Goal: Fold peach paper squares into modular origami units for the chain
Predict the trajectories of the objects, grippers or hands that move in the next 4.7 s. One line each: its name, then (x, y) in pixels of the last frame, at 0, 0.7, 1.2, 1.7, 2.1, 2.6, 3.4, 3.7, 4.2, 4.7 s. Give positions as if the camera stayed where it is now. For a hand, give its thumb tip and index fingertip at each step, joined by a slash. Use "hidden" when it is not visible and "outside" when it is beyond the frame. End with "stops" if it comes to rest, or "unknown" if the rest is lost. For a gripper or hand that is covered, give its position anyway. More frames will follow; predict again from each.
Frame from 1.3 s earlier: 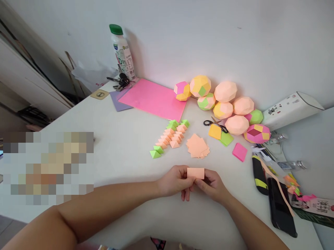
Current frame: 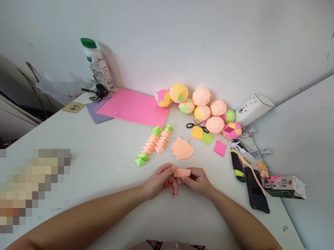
left hand: (176, 165)/(176, 173) (176, 166)/(177, 175) (176, 166)/(178, 176) (178, 164)/(179, 175) (178, 166)/(178, 175) (181, 174)/(182, 169) (181, 166)/(180, 173) (184, 173)/(182, 178) (184, 174)/(180, 178) (183, 170)/(183, 172)
right hand: (183, 177)/(182, 181) (182, 177)/(182, 182) (181, 177)/(182, 181) (183, 175)/(183, 180) (183, 175)/(182, 178) (184, 174)/(182, 176) (185, 175)/(182, 175) (185, 174)/(184, 176) (184, 174)/(185, 176) (185, 170)/(184, 172)

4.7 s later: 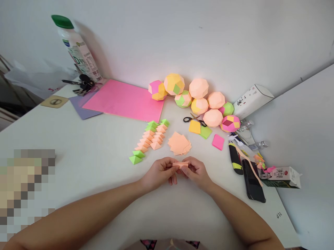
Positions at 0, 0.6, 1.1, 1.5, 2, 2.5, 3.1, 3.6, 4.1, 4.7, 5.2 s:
peach paper square: (181, 165) (181, 164) (181, 165) (181, 165) (181, 166) (181, 171) (180, 169) (182, 167) (183, 167) (182, 174) (182, 175)
left hand: (181, 166)/(181, 168) (181, 167)/(180, 170) (182, 168)/(179, 172) (181, 170)/(178, 176) (181, 169)/(178, 175) (179, 178)/(177, 179) (178, 177)/(176, 178) (181, 167)/(172, 167) (180, 167)/(178, 165) (181, 170)/(177, 174) (181, 172)/(179, 168)
right hand: (183, 166)/(182, 168) (184, 166)/(187, 173) (184, 166)/(186, 174) (183, 169)/(184, 174) (183, 170)/(186, 175) (182, 175)/(183, 177) (183, 173)/(183, 174) (185, 170)/(187, 172) (187, 170)/(185, 166) (185, 170)/(190, 176) (185, 172)/(188, 176)

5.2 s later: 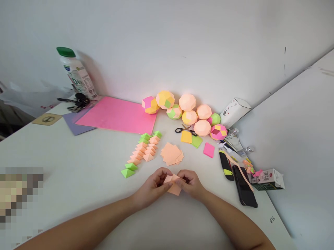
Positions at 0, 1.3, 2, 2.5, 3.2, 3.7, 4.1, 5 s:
left hand: (172, 181)/(171, 177) (174, 181)/(176, 186) (174, 181)/(176, 191) (174, 181)/(175, 187) (173, 177)/(172, 181) (171, 177)/(169, 182) (170, 176)/(168, 180) (170, 181)/(167, 185)
right hand: (176, 181)/(180, 185) (177, 178)/(177, 178) (178, 178)/(178, 181) (177, 178)/(176, 180) (175, 179)/(172, 179) (176, 178)/(173, 180) (175, 179)/(173, 181) (176, 181)/(176, 182)

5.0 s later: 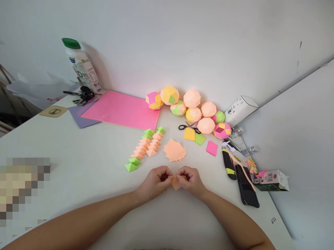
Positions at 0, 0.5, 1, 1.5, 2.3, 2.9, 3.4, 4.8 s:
peach paper square: (176, 183) (177, 177) (175, 175) (173, 178) (174, 175) (174, 178) stops
left hand: (173, 178)/(170, 181) (171, 169)/(168, 173) (172, 170)/(170, 169) (169, 170)/(166, 171) (173, 175)/(177, 170) (175, 175)/(178, 179) (175, 177)/(171, 186) (174, 178)/(167, 187)
right hand: (178, 177)/(179, 179) (181, 171)/(182, 172) (181, 173)/(178, 172) (177, 177)/(176, 165) (178, 176)/(181, 179) (179, 175)/(179, 174) (179, 175)/(179, 173) (180, 175)/(182, 177)

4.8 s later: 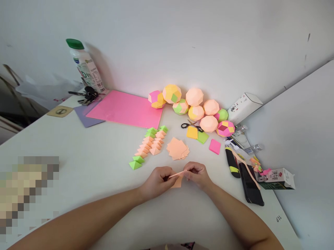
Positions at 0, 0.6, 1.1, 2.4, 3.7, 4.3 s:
peach paper square: (177, 178) (177, 178) (177, 179) (177, 176) (177, 185) (178, 177)
left hand: (177, 176)/(171, 185) (178, 177)/(172, 185) (178, 172)/(176, 178) (175, 167)/(177, 170) (176, 178)/(174, 180) (176, 169)/(173, 173)

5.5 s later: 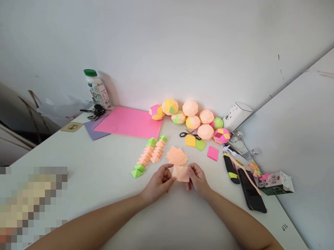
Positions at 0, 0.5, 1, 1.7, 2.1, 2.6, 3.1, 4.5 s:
left hand: (176, 176)/(173, 167) (174, 174)/(172, 186) (174, 173)/(174, 185) (177, 178)/(178, 182) (177, 178)/(177, 184) (176, 175)/(177, 180) (177, 178)/(175, 184) (177, 183)/(173, 189)
right hand: (188, 168)/(188, 172) (184, 180)/(180, 182) (182, 179)/(178, 180) (180, 179)/(180, 180) (180, 179)/(181, 179) (179, 176)/(179, 178) (180, 177)/(181, 182) (181, 185)/(182, 186)

